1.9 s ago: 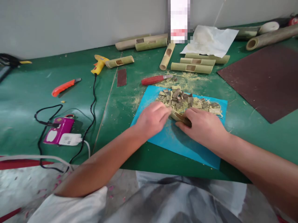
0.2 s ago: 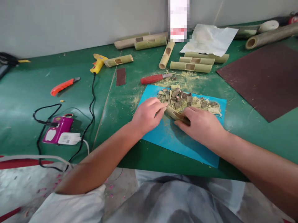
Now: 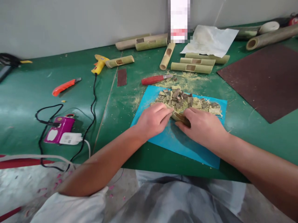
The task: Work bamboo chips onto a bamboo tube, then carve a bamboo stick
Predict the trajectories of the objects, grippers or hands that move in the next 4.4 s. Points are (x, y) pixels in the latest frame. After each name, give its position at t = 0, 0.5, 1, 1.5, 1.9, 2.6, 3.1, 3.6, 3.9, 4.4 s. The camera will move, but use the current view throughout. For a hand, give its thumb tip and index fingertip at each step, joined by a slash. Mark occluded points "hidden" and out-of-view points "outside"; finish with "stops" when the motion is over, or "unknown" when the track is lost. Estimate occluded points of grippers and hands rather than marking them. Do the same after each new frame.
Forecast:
short green bamboo tube: (179, 117) (181, 113) stops
left hand: (171, 113)/(173, 110) (173, 100)/(177, 99) (172, 100)/(174, 100) (173, 103)/(173, 102) (174, 105)/(175, 103) (172, 102)/(174, 102) (174, 104)/(175, 104) (175, 106)/(176, 106) (175, 106)/(176, 106) (176, 109)/(177, 109)
right hand: (179, 122)/(185, 121) (183, 118)/(187, 119) stops

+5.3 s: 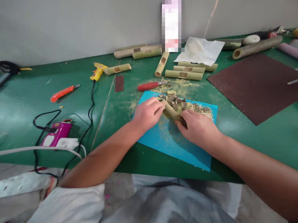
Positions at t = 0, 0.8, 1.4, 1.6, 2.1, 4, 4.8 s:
left hand: (169, 112)/(170, 111) (169, 111)/(171, 110) (163, 104)/(166, 102) (164, 103)/(167, 100) (172, 112)/(173, 112) (173, 117)/(174, 117) (170, 112)/(172, 112)

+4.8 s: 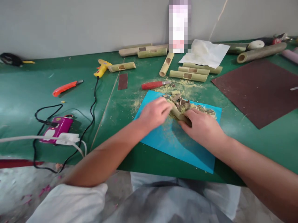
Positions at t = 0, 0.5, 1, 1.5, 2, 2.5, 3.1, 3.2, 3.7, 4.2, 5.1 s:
left hand: (173, 111)/(175, 112) (176, 113)/(179, 112) (166, 104)/(169, 102) (179, 118)/(180, 118) (178, 117)/(178, 118) (177, 114)/(178, 113) (174, 110)/(175, 111) (175, 112)/(175, 112) (171, 106)/(172, 107) (172, 109)/(174, 109) (169, 103)/(171, 102)

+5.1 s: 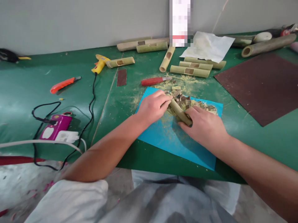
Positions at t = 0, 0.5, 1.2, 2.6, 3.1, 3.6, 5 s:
left hand: (170, 100)/(173, 98) (178, 111)/(180, 110) (173, 103)/(174, 103) (171, 100)/(171, 100) (176, 109)/(178, 108) stops

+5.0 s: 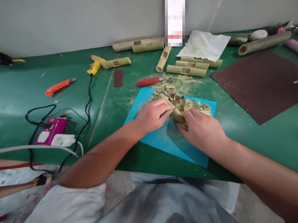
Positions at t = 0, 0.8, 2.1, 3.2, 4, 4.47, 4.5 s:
small folded sandpaper piece: (163, 114) hidden hidden (155, 99) (153, 101) (158, 103) (158, 103)
left hand: (171, 110)/(175, 109) (169, 105)/(171, 104) (172, 111)/(173, 111) (163, 97)/(166, 96) (162, 96)/(165, 96) (168, 104)/(166, 99) (167, 103)/(166, 99)
right hand: (182, 123)/(185, 122) (182, 121)/(186, 121) (182, 122)/(185, 121) (180, 116)/(187, 116) stops

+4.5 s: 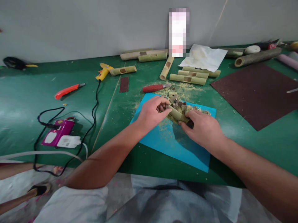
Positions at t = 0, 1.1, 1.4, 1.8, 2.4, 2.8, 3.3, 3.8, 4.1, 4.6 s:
left hand: (170, 109)/(169, 105) (167, 108)/(169, 105) (166, 106)/(169, 106) (167, 107)/(169, 105) (169, 108)/(170, 109) (169, 109)/(169, 112) (173, 113)/(173, 116) stops

